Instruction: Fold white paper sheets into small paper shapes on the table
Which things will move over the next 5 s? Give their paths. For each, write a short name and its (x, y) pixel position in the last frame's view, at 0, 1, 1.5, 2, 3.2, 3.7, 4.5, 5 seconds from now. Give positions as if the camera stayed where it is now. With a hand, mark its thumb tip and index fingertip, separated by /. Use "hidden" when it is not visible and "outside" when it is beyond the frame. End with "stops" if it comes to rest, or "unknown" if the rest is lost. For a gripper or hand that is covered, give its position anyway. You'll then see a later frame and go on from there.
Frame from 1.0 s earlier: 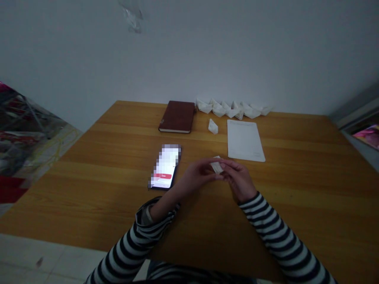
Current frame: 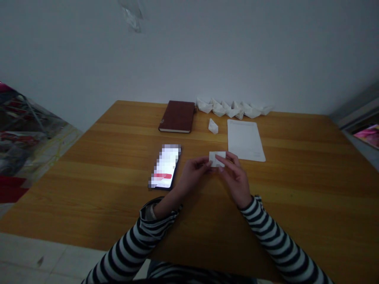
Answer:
white paper folded into a boat: (217, 159) (219, 167) (213, 165) (218, 165) stops
left hand: (215, 164)/(217, 161) (217, 170)/(222, 160) (212, 160)/(213, 164) (210, 156)/(218, 168) (216, 173)/(219, 163) (219, 182)/(222, 167) (215, 164)/(214, 156) (216, 164)/(211, 164)
right hand: (221, 168)/(217, 157) (218, 170)/(216, 169) (218, 169)/(213, 169) (222, 165)/(220, 166) (223, 170)/(220, 163) (224, 169)/(222, 167) (228, 168)/(227, 166) (228, 165)/(229, 166)

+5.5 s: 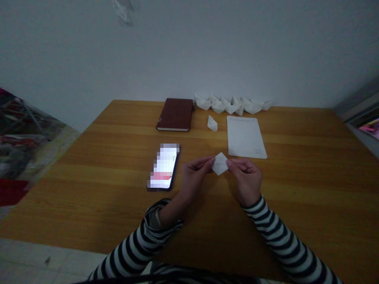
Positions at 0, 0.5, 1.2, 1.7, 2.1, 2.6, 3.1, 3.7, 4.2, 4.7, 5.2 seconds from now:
white paper folded into a boat: (220, 164) (217, 166) (216, 164) (215, 165) (218, 161) (214, 163) (216, 166) (214, 163) (213, 168) (214, 167) (217, 170)
left hand: (215, 161)/(214, 158) (216, 163)/(214, 160) (208, 158)/(209, 153) (214, 162)/(210, 149) (214, 163)/(214, 147) (217, 169)/(215, 158) (213, 169)/(217, 164) (216, 169)/(213, 158) (212, 171)/(211, 162) (211, 171)/(215, 164) (209, 168)/(215, 167)
right hand: (227, 162)/(230, 162) (224, 165)/(228, 158) (224, 165)/(214, 170) (222, 167)/(214, 174) (226, 161)/(218, 167) (219, 170)/(218, 159) (224, 167)/(218, 165) (221, 166)/(221, 163) (216, 175)/(215, 165) (218, 170)/(217, 167) (223, 168)/(222, 167)

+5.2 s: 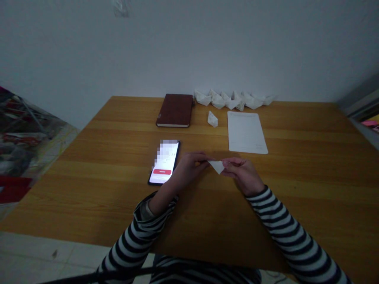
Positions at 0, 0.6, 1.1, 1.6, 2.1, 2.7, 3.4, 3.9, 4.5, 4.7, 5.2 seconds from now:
white paper folded into a boat: (217, 166) (214, 164) (212, 167) (213, 174) (214, 175) (213, 177) (215, 172) (217, 171) (217, 166) (218, 165) (218, 163)
left hand: (210, 164)/(216, 163) (212, 154)/(208, 169) (212, 155)/(207, 172) (216, 167)/(209, 179) (214, 170)/(209, 182) (214, 173)/(205, 183) (213, 164)/(208, 179) (215, 171)/(208, 179) (214, 169)/(209, 177) (210, 161)/(208, 173) (209, 161)/(205, 173)
right hand: (223, 163)/(222, 162) (218, 165)/(218, 167) (217, 168)/(219, 172) (217, 170)/(217, 175) (217, 171)/(218, 176) (217, 172)/(218, 179) (217, 166)/(220, 174) (218, 164)/(220, 171) (216, 164)/(216, 176) (219, 162)/(218, 174) (218, 161)/(217, 172)

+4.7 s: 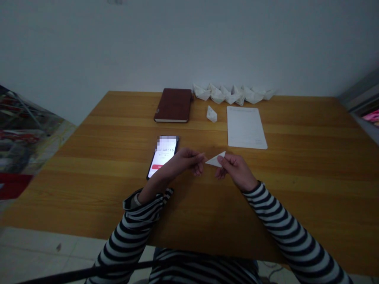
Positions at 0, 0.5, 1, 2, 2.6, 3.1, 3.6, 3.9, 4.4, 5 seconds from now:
white paper folded into a boat: (216, 160) (216, 158) (220, 157) (216, 151) (216, 157) (219, 154) (216, 158) (215, 154) (213, 162) (215, 161)
left hand: (208, 156)/(206, 168) (207, 156)/(203, 168) (216, 158)/(208, 169) (216, 156)/(218, 167) (217, 157)/(218, 171) (218, 159)/(223, 156) (212, 159)/(219, 155) (212, 155)/(217, 153) (211, 157)/(213, 158) (210, 159)/(211, 164)
right hand: (217, 157)/(216, 169) (217, 156)/(215, 167) (221, 151)/(218, 163) (216, 157)/(212, 148) (219, 154)/(209, 150) (221, 152)/(211, 145) (217, 161)/(212, 145) (220, 157)/(214, 158) (212, 161)/(213, 159) (212, 162)/(215, 163)

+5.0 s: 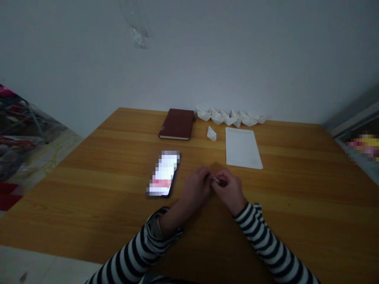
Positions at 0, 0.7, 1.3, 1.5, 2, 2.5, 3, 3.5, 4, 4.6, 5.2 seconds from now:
white paper folded into a boat: (215, 179) (215, 175) (215, 176) (214, 174) (212, 172) (214, 171) (213, 172) (218, 171) stops
left hand: (210, 177)/(211, 182) (211, 174)/(213, 179) (213, 173)/(214, 177) (211, 172)/(213, 175) (209, 168)/(210, 172) (214, 175)/(215, 172) (208, 167)/(207, 168) (211, 168)/(214, 168) (218, 181)/(219, 177) (215, 180)/(218, 180) (215, 178)/(217, 178)
right hand: (212, 180)/(214, 181) (216, 176)/(214, 175) (214, 175)/(215, 179) (214, 174)/(214, 179) (215, 172)/(214, 175) (214, 172)/(215, 174) (218, 170)/(218, 172) (228, 168)/(227, 169) (229, 168)/(227, 169) (220, 173)/(218, 168) (224, 172)/(219, 168)

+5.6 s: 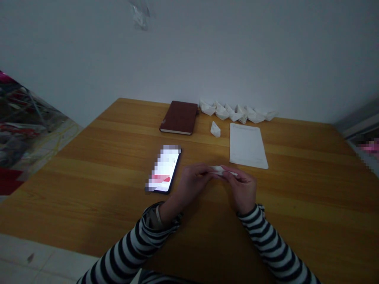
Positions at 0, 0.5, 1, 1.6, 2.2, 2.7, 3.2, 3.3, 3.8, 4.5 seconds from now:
white paper folded into a boat: (221, 170) (217, 172) (217, 174) (218, 175) (214, 168) (212, 171) (211, 173) (211, 174) (220, 171) (234, 168)
small white paper boat: (216, 130) (216, 130) (216, 130) (216, 130) (216, 130) (216, 130) (216, 130) (216, 130) (216, 130) (218, 165)
left hand: (215, 175)/(216, 175) (216, 168)/(210, 165) (211, 165)/(205, 161) (216, 169)/(212, 157) (208, 164)/(208, 161) (206, 164)/(208, 169) (208, 166)/(209, 172) (210, 168)/(210, 173) (210, 126)/(208, 121) (221, 150)/(220, 155)
right hand: (223, 172)/(223, 169) (226, 168)/(224, 163) (220, 170)/(219, 162) (224, 172)/(224, 163) (222, 173)/(216, 167) (220, 176)/(214, 173) (214, 176)/(212, 175) (214, 176)/(212, 177) unknown

